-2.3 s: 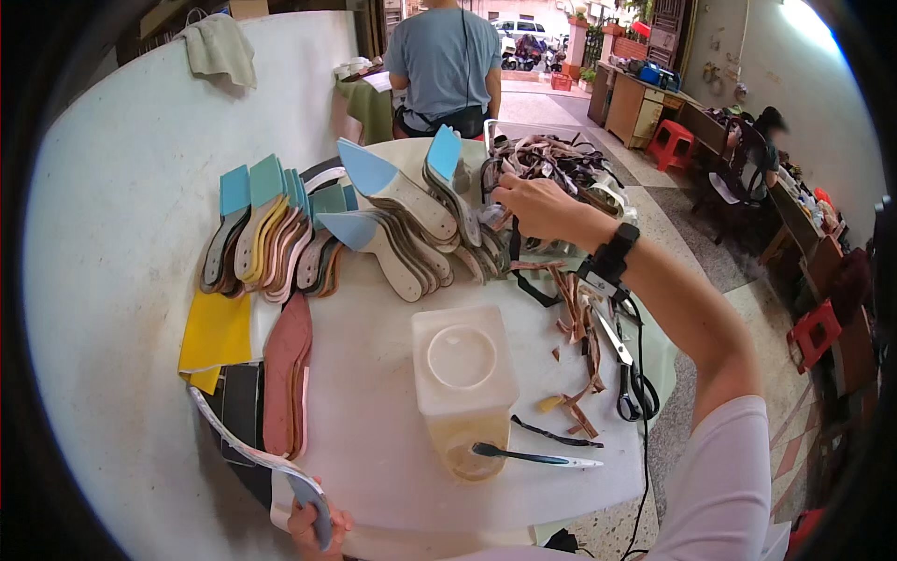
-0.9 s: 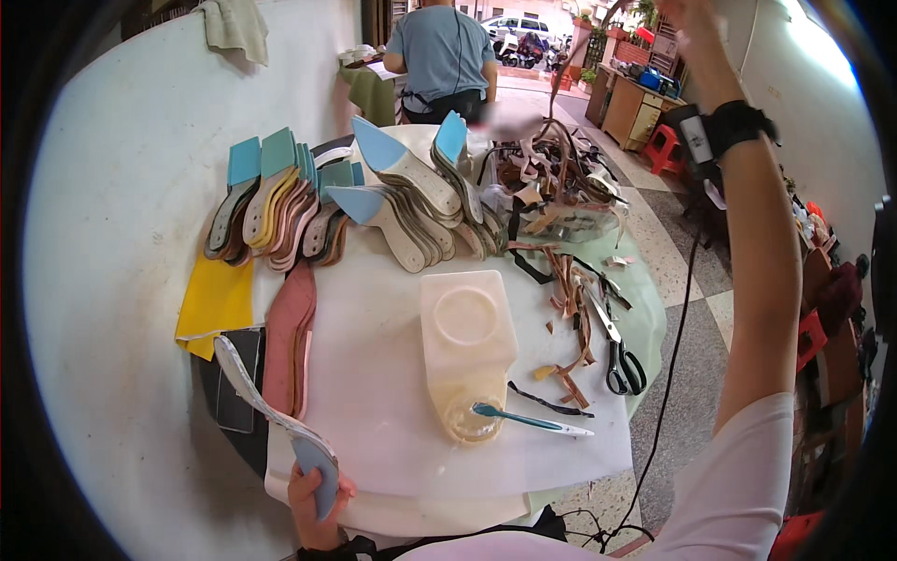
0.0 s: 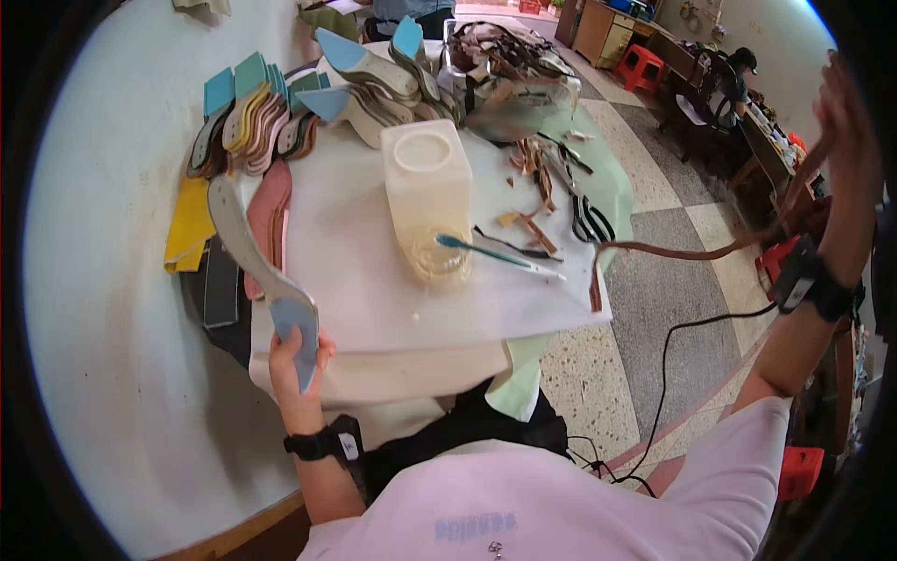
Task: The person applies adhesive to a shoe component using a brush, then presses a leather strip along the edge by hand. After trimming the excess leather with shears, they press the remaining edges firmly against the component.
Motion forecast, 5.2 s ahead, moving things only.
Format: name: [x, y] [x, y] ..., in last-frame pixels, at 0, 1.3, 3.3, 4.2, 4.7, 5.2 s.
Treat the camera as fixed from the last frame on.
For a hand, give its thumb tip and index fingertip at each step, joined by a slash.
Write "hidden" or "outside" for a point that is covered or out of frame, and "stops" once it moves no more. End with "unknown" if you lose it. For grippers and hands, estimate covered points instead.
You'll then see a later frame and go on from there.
grey shoe insole with blue pointed toe: [266, 278] [514, 335] [521, 363] [524, 369] [526, 364] [549, 371]
long brown leather strip: [729, 250] [676, 354] [504, 345] [509, 349] [513, 347] [538, 353]
left hand: [291, 326]/[305, 322] [464, 369]/[465, 370] [475, 382]/[475, 374] [482, 384]/[478, 382] [492, 382]/[493, 364] [518, 387]/[508, 383]

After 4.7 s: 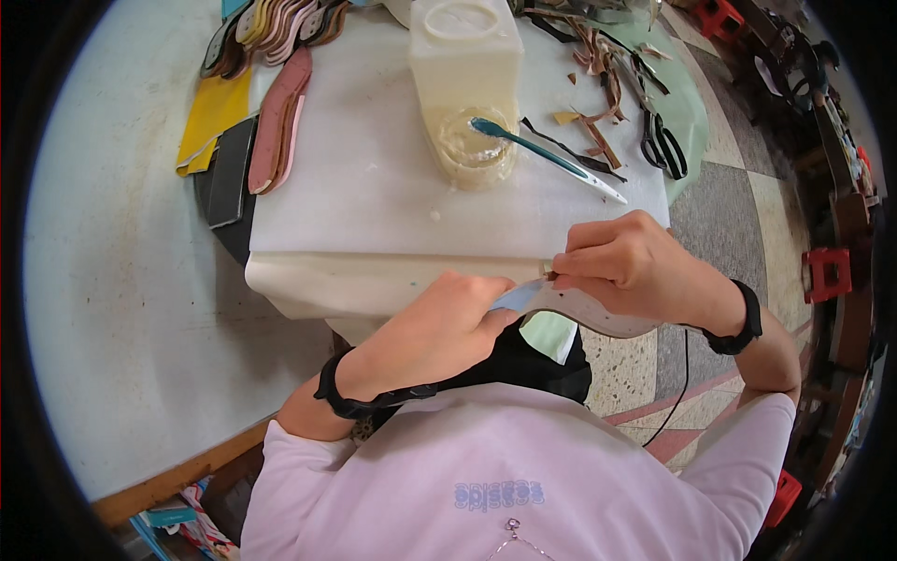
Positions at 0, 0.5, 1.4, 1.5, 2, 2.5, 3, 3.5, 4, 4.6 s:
grey shoe insole with blue pointed toe: [563, 300] [589, 315] [590, 310] [590, 311] [574, 311] [560, 313] [543, 309] [531, 311] [512, 303] [494, 306]
long brown leather strip: [552, 275] [582, 290] [597, 287] [615, 281] [584, 285] [575, 294] [563, 291] [556, 297] [553, 294] [534, 298]
left hand: [518, 315]/[524, 292] [548, 328]/[537, 318] [548, 305]/[583, 270] [546, 306]/[579, 272] [520, 306]/[555, 268] [510, 307]/[557, 275] [499, 305]/[545, 274] [484, 307]/[524, 271] [459, 300]/[499, 263] [437, 302]/[474, 264]
right hand: [572, 283]/[567, 276] [599, 294]/[599, 293] [635, 302]/[594, 288] [646, 296]/[608, 286] [640, 285]/[627, 281] [639, 295]/[615, 297] [628, 303]/[608, 304] [634, 304]/[612, 310] [654, 301]/[617, 309] [641, 297]/[606, 310]

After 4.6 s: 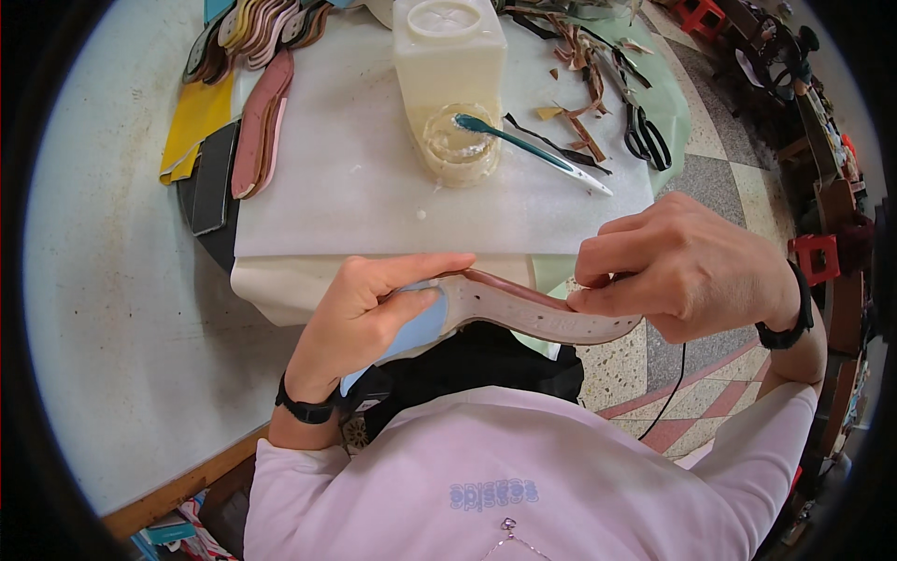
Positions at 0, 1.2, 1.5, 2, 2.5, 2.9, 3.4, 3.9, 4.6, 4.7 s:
grey shoe insole with blue pointed toe: [484, 302] [465, 291] [465, 295] [478, 291] [494, 273] [503, 286] [494, 313] [498, 329] [517, 322] [516, 323]
long brown leather strip: [524, 292] [515, 277] [520, 277] [526, 265] [536, 250] [539, 258] [538, 279] [531, 293] [547, 282] [546, 284]
left hand: [426, 300]/[462, 260] [401, 300]/[438, 256] [403, 303]/[443, 258] [420, 297]/[460, 250] [448, 286]/[475, 240] [467, 294]/[487, 255] [498, 279]/[516, 269] [496, 303]/[515, 291] [533, 296]/[538, 293] [533, 298]/[539, 294]
right hand: [632, 286]/[598, 300] [594, 278]/[618, 278] [593, 284]/[610, 271] [597, 267]/[598, 261] [609, 255]/[615, 245] [613, 259]/[616, 247] [600, 273]/[606, 263] [588, 285]/[596, 274] [595, 278]/[580, 270] [595, 279]/[579, 271]

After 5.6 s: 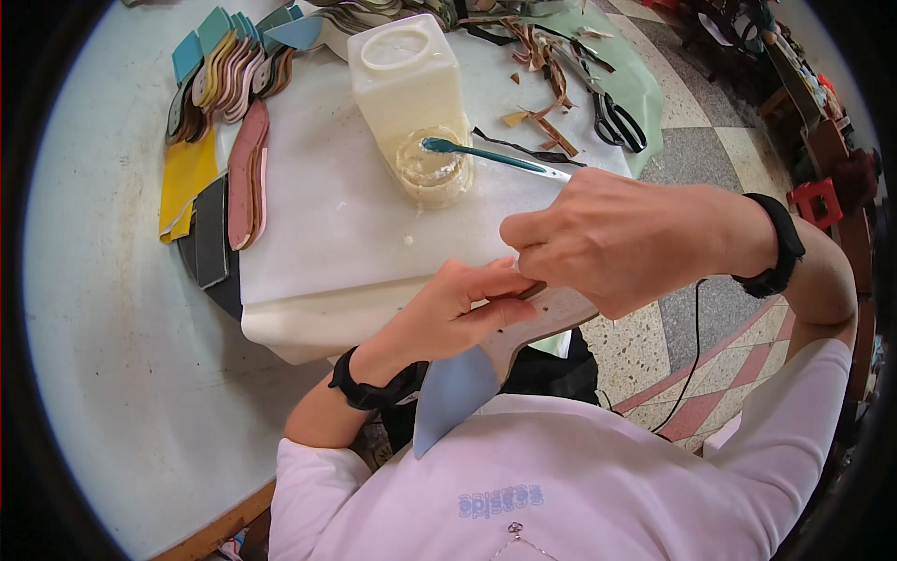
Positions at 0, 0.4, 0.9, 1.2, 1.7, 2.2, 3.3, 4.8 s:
grey shoe insole with blue pointed toe: [521, 328] [520, 333] [510, 335] [503, 342] [499, 339] [484, 334] [388, 333] [343, 294]
long brown leather strip: [534, 289] [535, 293] [558, 286] [552, 290] [554, 287] [541, 274] [415, 249] [343, 193]
left hand: [525, 316]/[544, 288] [524, 312]/[544, 291] [499, 321]/[526, 307] [487, 328]/[519, 308] [480, 327]/[504, 308] [458, 327]/[482, 302] [372, 336]/[371, 302] [324, 303]/[322, 285]
right hand: [586, 272]/[570, 267] [581, 271]/[569, 265] [604, 257]/[583, 268] [604, 254]/[589, 263] [621, 257]/[611, 262] [596, 252]/[581, 255] [486, 246]/[450, 238] [419, 231]/[394, 232]

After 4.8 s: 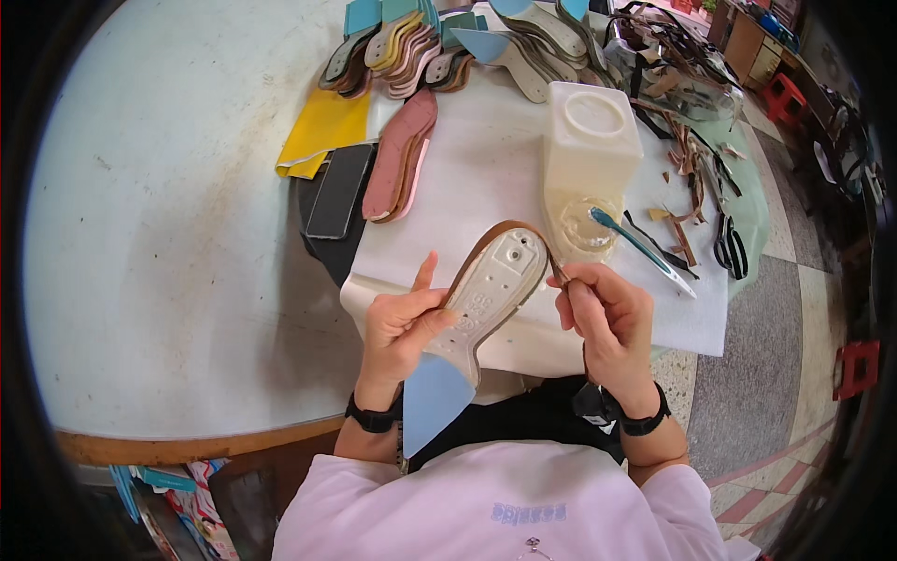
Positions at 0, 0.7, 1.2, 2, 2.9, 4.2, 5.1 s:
grey shoe insole with blue pointed toe: [474, 309] [488, 314] [493, 306] [506, 286] [514, 293] [510, 306] [513, 307]
long brown leather strip: [519, 224] [530, 228] [532, 224] [532, 189] [538, 190] [526, 196] [531, 199]
left hand: [452, 310]/[457, 292] [469, 311]/[473, 291] [471, 303]/[478, 289] [486, 285]/[489, 268] [495, 285]/[504, 271] [495, 284]/[505, 281] [500, 281]/[513, 278]
right hand: [575, 288]/[554, 279] [570, 293]/[555, 285] [560, 298]/[560, 277] [550, 307]/[556, 254] [552, 314]/[556, 257] [548, 344]/[534, 294] [562, 359]/[536, 314]

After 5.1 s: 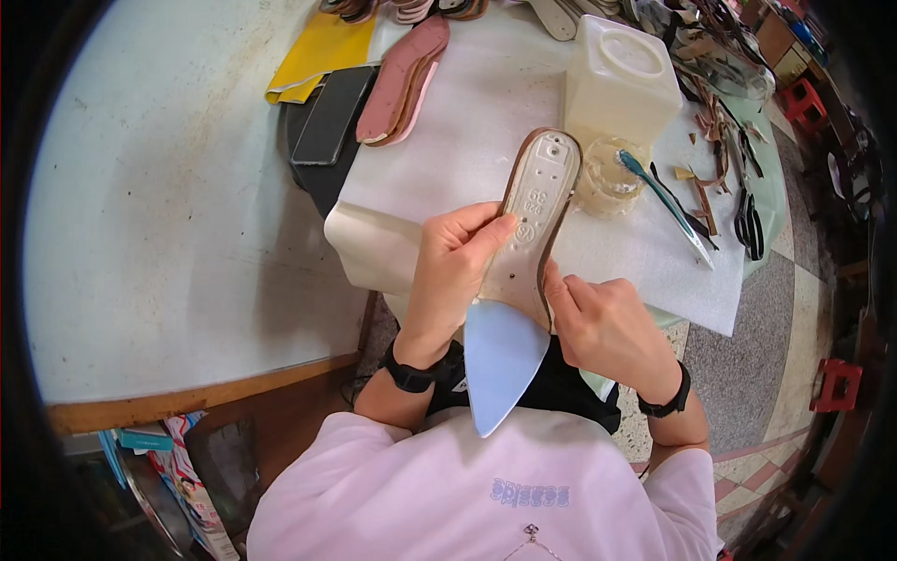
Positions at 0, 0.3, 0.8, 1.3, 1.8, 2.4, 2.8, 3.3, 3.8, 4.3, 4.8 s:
grey shoe insole with blue pointed toe: [523, 250] [525, 251] [530, 252] [550, 268] [558, 267] [538, 260] [527, 257] [497, 252] [484, 256] [472, 247] [504, 249]
long brown leather strip: [554, 130] [557, 126] [554, 123] [590, 125] [606, 126] [565, 110] [530, 104] [488, 77] [469, 73] [446, 61] [506, 73]
left hand: [511, 218]/[525, 217] [509, 219]/[524, 215] [517, 223]/[530, 220] [542, 239]/[548, 235] [543, 232]/[556, 225] [528, 228]/[535, 211] [551, 259]/[536, 203] [529, 268]/[511, 203] [523, 274]/[497, 210] [513, 260]/[483, 188] [537, 257]/[517, 190]
right hand: [571, 315]/[548, 261] [570, 318]/[549, 264] [572, 317]/[551, 278] [568, 298]/[563, 303] [576, 299]/[568, 299] [561, 283]/[562, 288] [562, 278]/[554, 275] [584, 292]/[562, 282] [583, 302]/[582, 304] [566, 305]/[564, 312] [558, 292]/[550, 320]

